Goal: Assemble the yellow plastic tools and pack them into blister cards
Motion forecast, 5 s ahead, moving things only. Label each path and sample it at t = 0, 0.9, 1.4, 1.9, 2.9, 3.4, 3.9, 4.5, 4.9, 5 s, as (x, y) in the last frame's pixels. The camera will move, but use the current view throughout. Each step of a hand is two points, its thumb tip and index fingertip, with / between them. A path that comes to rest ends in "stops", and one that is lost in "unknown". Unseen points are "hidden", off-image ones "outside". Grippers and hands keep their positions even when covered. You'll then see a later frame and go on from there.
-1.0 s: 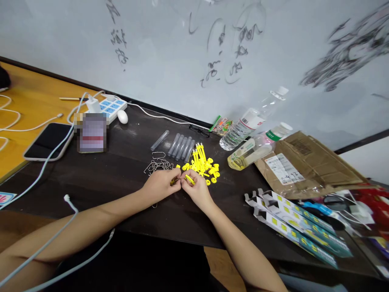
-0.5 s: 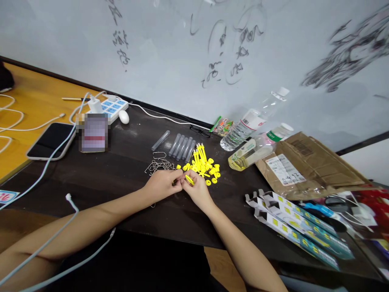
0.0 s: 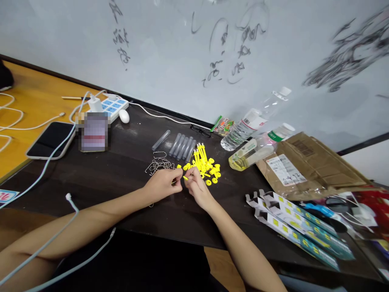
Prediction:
yellow rod with spring and metal hook: (174, 183) (173, 182) (170, 177) (171, 175) (175, 180) (176, 179) (175, 181) (174, 182) (162, 182) (161, 182)
left hand: (175, 182)/(176, 183) (176, 184)/(176, 182) (181, 178)/(178, 178) (181, 175)/(179, 176) (179, 179)/(180, 180) (178, 180)/(179, 178) (179, 179)/(178, 179) stops

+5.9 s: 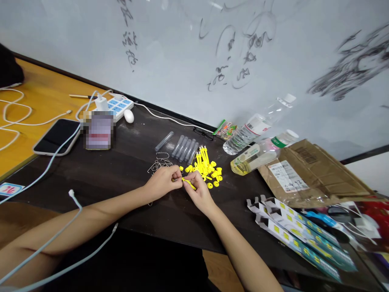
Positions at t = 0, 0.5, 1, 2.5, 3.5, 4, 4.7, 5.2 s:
yellow rod with spring and metal hook: (170, 181) (172, 178) (171, 178) (167, 187) (175, 183) (161, 176) (161, 180) (162, 183)
short yellow plastic stem: (190, 184) (190, 181) (189, 183) (195, 175) (183, 163) (173, 151) (178, 158) (184, 168)
clear plastic tube: (193, 152) (193, 152) (193, 152) (193, 152) (193, 152) (193, 152) (192, 149) (200, 146)
left hand: (179, 181)/(179, 182) (182, 179)/(182, 180) (185, 177)/(184, 180) (185, 177)/(186, 183) (183, 169)/(177, 166) (177, 160)/(174, 154) (179, 162)/(174, 166) (182, 169)/(180, 175)
right hand: (185, 182)/(186, 182) (186, 181)/(189, 181) (185, 181)/(188, 181) (194, 176)/(193, 175) (180, 187)/(178, 176) (190, 173)/(188, 171) (190, 154)/(195, 147) (200, 152)/(200, 147)

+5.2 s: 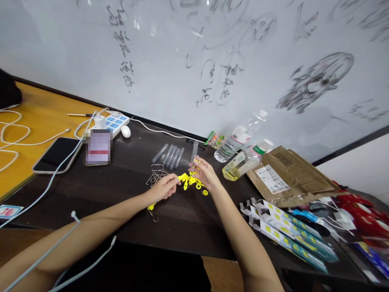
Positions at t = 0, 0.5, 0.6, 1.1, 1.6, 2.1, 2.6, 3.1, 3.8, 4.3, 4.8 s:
yellow rod with spring and metal hook: (162, 194) (165, 193) (166, 193) (167, 193) (171, 193) (181, 184) (183, 185) (178, 189) (177, 191) (186, 184) (191, 180)
short yellow plastic stem: (182, 178) (184, 182) (186, 182) (187, 180) (190, 180) (196, 177) (199, 175) (203, 177) (201, 180) (213, 172) (217, 170)
clear plastic tube: (194, 157) (205, 168) (207, 168) (206, 169) (202, 172) (201, 174) (202, 173) (188, 184) (188, 186) (198, 177) (203, 175)
left hand: (180, 179)/(178, 185) (181, 182)/(179, 186) (182, 182)/(180, 186) (183, 183)/(181, 185) (183, 185)/(178, 193) (177, 186)/(180, 181) (182, 185)/(180, 185) (178, 173)/(179, 177) (171, 168)/(182, 180) (179, 175)/(180, 173) (178, 181)/(177, 171)
right hand: (194, 162)/(194, 158) (199, 175)/(199, 168) (199, 175)/(200, 169) (198, 177)/(201, 170) (193, 181)/(195, 173) (190, 183)/(190, 175) (193, 181)/(192, 174) (180, 192)/(179, 185) (179, 194)/(176, 187) (188, 185)/(188, 179) (193, 181)/(193, 176)

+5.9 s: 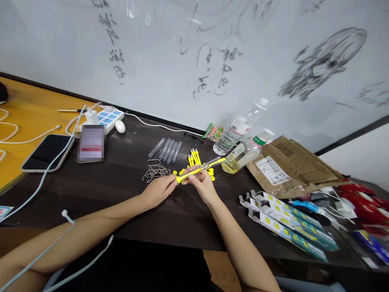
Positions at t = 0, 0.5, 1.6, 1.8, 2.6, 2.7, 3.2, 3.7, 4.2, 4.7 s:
yellow rod with spring and metal hook: (188, 174) (188, 176) (186, 174) (180, 177) (163, 167) stops
short yellow plastic stem: (216, 162) (214, 162) (208, 158) (204, 165) (194, 167) stops
clear plastic tube: (199, 169) (198, 169) (194, 168) (188, 173) (174, 166) stops
round yellow plastic cap: (209, 184) (209, 184) (209, 184) (209, 184) (205, 184) (204, 185) (203, 181) (204, 169) stops
left hand: (177, 183)/(176, 188) (177, 185)/(173, 192) (178, 184)/(178, 186) (177, 183)/(173, 186) (162, 161)/(154, 173) stops
right hand: (189, 176)/(189, 171) (188, 177)/(189, 172) (186, 175)/(185, 172) (181, 179)/(181, 174) (201, 185)/(203, 183) (200, 187)/(202, 185) (202, 182)/(202, 181) (206, 170)/(209, 169) (205, 172)/(210, 171) (203, 173)/(208, 172)

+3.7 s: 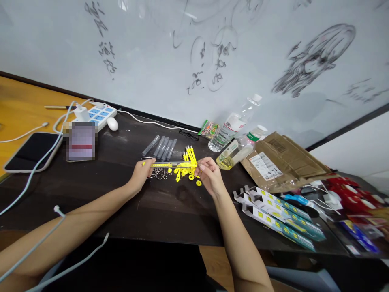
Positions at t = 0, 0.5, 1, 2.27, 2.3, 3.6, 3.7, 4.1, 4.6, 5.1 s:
yellow rod with spring and metal hook: (157, 165) (157, 165) (157, 165) (164, 170) (164, 171) (166, 166) (167, 167) (168, 169) stops
clear plastic tube: (169, 165) (169, 165) (169, 165) (175, 169) (175, 170) (174, 164) (174, 165) (177, 167) stops
left hand: (155, 159)/(147, 169) (155, 160)/(147, 170) (156, 160)/(148, 170) (168, 175)/(169, 167) (169, 176)/(170, 168) (167, 168)/(166, 170) (167, 168)/(167, 171) (169, 171)/(167, 174) stops
right hand: (200, 166)/(203, 166) (198, 169)/(204, 167) (197, 169)/(202, 169) (197, 167)/(199, 168) (196, 167)/(199, 168) (201, 162)/(202, 163) (205, 160)/(205, 162) (206, 160)/(206, 161) (201, 163)/(201, 162) (199, 164)/(199, 163)

